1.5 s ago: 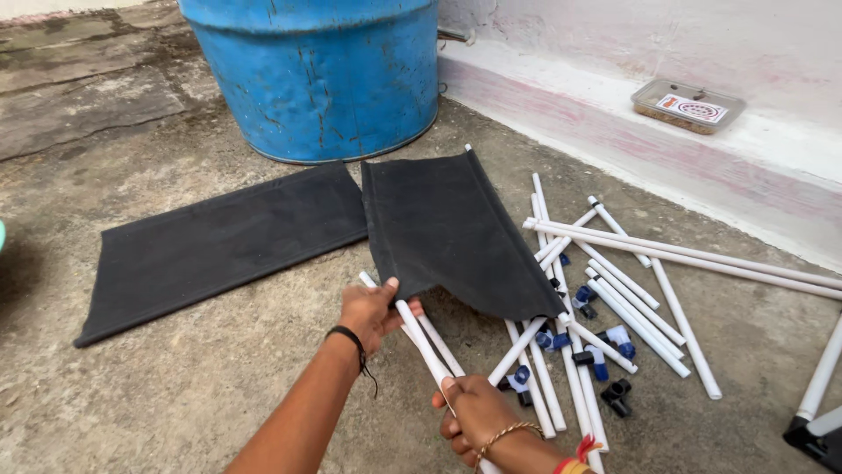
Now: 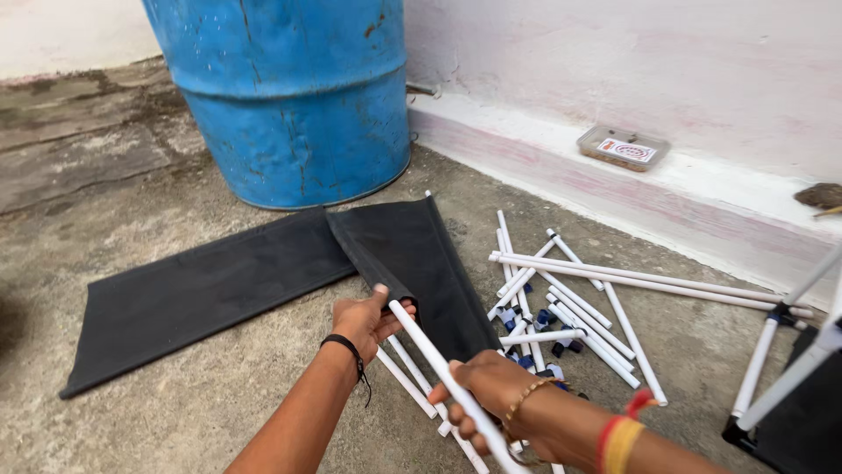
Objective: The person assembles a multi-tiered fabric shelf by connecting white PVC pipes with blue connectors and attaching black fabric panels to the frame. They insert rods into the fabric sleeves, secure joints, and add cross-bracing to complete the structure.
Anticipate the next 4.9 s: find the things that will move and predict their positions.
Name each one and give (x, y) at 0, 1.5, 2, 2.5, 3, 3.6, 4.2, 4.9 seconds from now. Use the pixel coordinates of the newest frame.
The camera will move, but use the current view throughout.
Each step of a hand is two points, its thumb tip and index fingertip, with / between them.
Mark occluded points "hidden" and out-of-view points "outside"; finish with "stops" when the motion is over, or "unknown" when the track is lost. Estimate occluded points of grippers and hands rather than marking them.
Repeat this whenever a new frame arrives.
black fabric panel with rod sleeves: (414, 270) (426, 277) (415, 285) (414, 292) (422, 300) outside hidden outside
white PVC pipe: (454, 388) (455, 326) (459, 353) (449, 378) (466, 384) outside hidden outside
left hand: (380, 284)/(394, 299) (441, 318)/(445, 324) (442, 345)/(443, 351) (428, 328)/(418, 336) (423, 325)/(421, 327) outside unknown
right hand: (453, 363)/(441, 403) (456, 324)/(462, 321) (465, 358)/(470, 358) (493, 321)/(499, 343) (493, 349)/(507, 350) outside unknown

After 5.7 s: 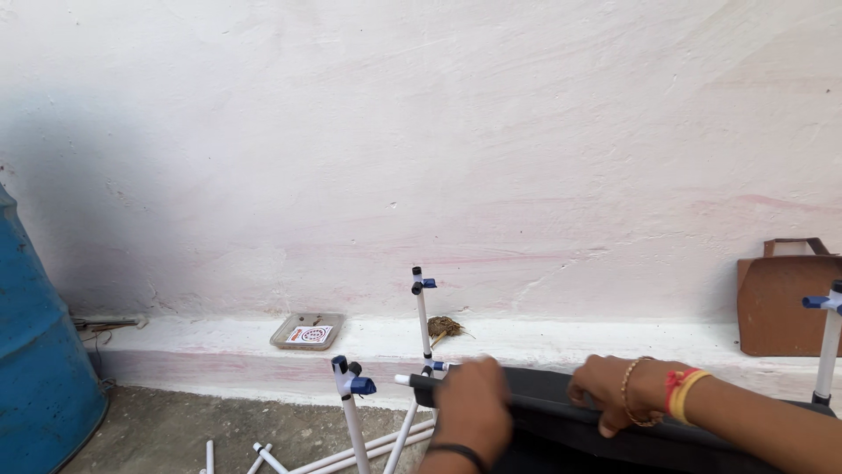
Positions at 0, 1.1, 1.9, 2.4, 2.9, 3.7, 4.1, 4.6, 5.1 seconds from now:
black fabric panel with rod sleeves: (566, 419) (534, 413) (504, 406) (539, 379) (534, 371) (514, 382) (517, 409) (598, 410) (641, 378)
white PVC pipe: (403, 379) (444, 377) (438, 359) (409, 372) (398, 375) (400, 373) (406, 364) (411, 372) (387, 372)
left hand: (492, 401)/(495, 397) (434, 375)/(431, 377) (369, 384)/(375, 369) (376, 379)/(370, 369) (378, 380)/(372, 372) (390, 379)/(382, 366) (384, 374)/(378, 366) (390, 382)/(380, 350) (508, 316)/(514, 307)
right hand: (608, 435)/(583, 406) (457, 386)/(458, 375) (455, 370)/(435, 350) (424, 374)/(400, 362) (417, 381)/(378, 361) (397, 375)/(407, 362) (411, 365)/(431, 344) (425, 371)/(439, 338) (606, 257)/(614, 248)

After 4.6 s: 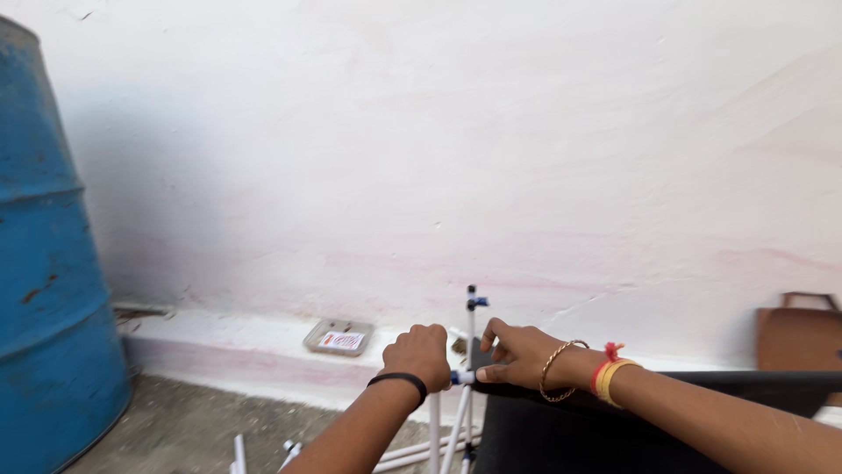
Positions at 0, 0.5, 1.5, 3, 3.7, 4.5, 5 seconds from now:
black fabric panel with rod sleeves: (645, 421) (686, 394) (576, 389) (624, 435) (621, 436) (628, 444) (625, 437)
white PVC pipe: (467, 378) (444, 377) (399, 374) (437, 378) stops
left hand: (446, 386)/(435, 356) (565, 331)/(568, 325) (797, 448)/(793, 402) outside outside outside outside
right hand: (482, 377)/(492, 349) (664, 285)/(665, 279) outside outside outside outside outside

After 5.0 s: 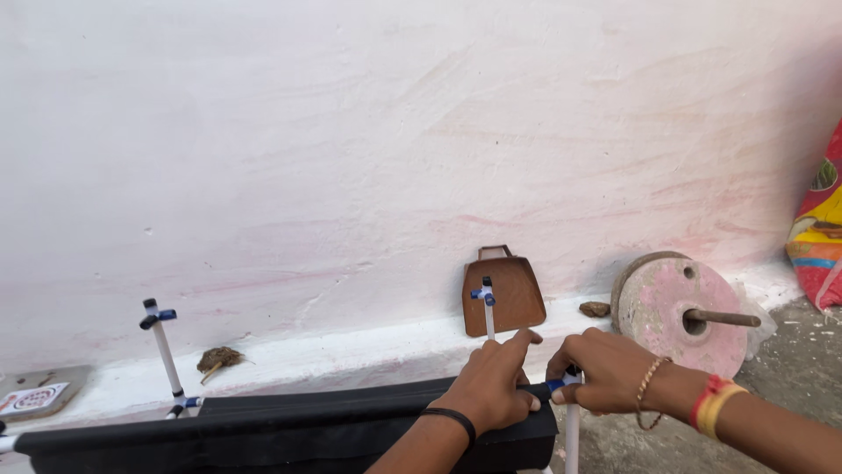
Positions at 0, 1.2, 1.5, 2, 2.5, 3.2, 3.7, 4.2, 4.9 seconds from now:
black fabric panel with rod sleeves: (296, 428) (410, 473) (389, 430) (429, 356) (456, 325) (453, 332) (449, 353) (444, 342) (328, 347)
left hand: (539, 409)/(541, 339) (498, 450)/(507, 438) (468, 395)/(498, 395) (465, 302)/(469, 284) (467, 298)/(464, 284) (458, 296)/(455, 278) (455, 304)/(450, 288) (449, 302)/(451, 282) (476, 308)/(474, 303)
right hand: (561, 398)/(563, 378) (518, 424)/(499, 422) (512, 372)/(513, 366) (484, 296)/(491, 300) (479, 273)/(482, 270) (464, 276)/(473, 284) (459, 263)/(472, 296) (473, 261)/(485, 268) (517, 301)/(513, 287)

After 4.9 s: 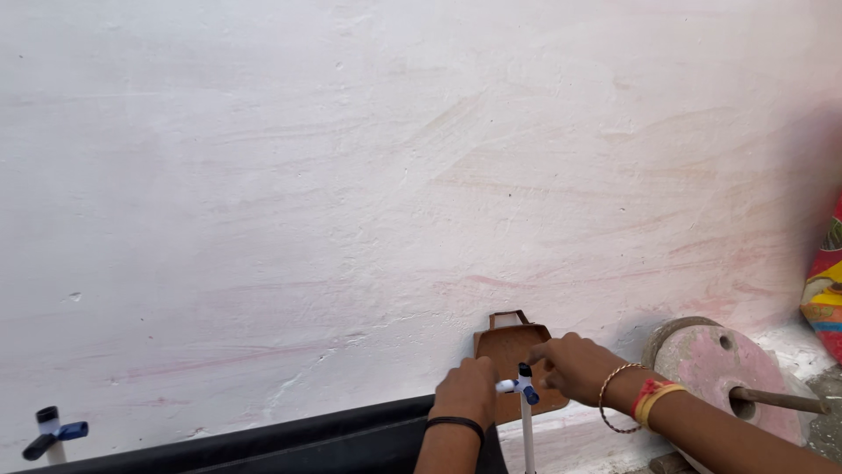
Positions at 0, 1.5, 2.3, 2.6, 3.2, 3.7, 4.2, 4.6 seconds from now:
black fabric panel with rod sleeves: (303, 450) (303, 446) (356, 457) (341, 455) (296, 459) (296, 472) (323, 471) (323, 471)
left hand: (493, 393)/(489, 384) (502, 410)/(501, 394) (500, 413)/(495, 405) (503, 418)/(498, 410) (509, 412)/(504, 402) (512, 423)/(505, 394) (392, 341)/(374, 294) (137, 354)/(125, 329)
right hand: (543, 383)/(536, 364) (532, 389)/(524, 388) (533, 398)/(524, 388) (531, 401)/(523, 392) (528, 400)/(524, 392) (528, 404)/(527, 397) (452, 324)/(467, 289) (259, 309)/(289, 285)

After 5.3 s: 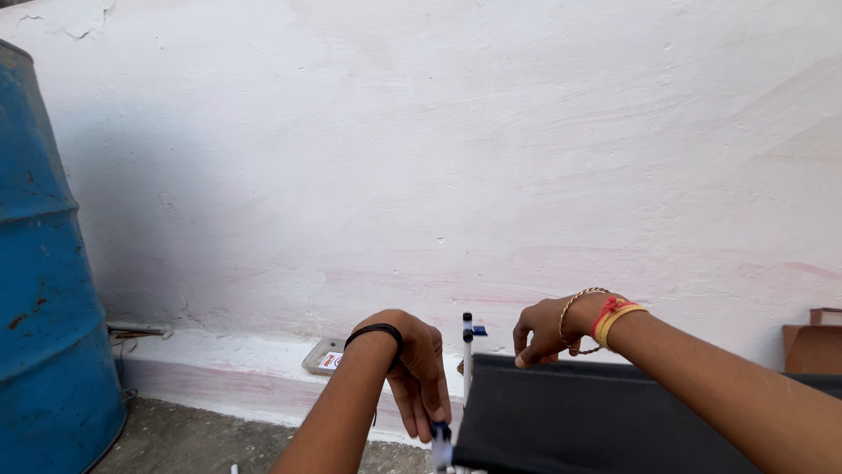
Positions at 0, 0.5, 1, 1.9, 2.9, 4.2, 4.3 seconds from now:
black fabric panel with rod sleeves: (631, 421) (631, 421) (574, 403) (620, 401) (600, 362) (591, 364) (592, 364)
left hand: (441, 417)/(441, 423) (437, 352)/(434, 354) (459, 369)/(456, 372) (479, 346)/(479, 345) (465, 351)/(433, 339) (460, 337)/(438, 333) (461, 336)/(437, 331)
right hand: (520, 366)/(529, 361) (486, 370)/(496, 363) (513, 373)/(516, 376) (565, 352)/(575, 371) (484, 352)/(478, 342) (480, 351)/(468, 340) (477, 350)/(471, 341)

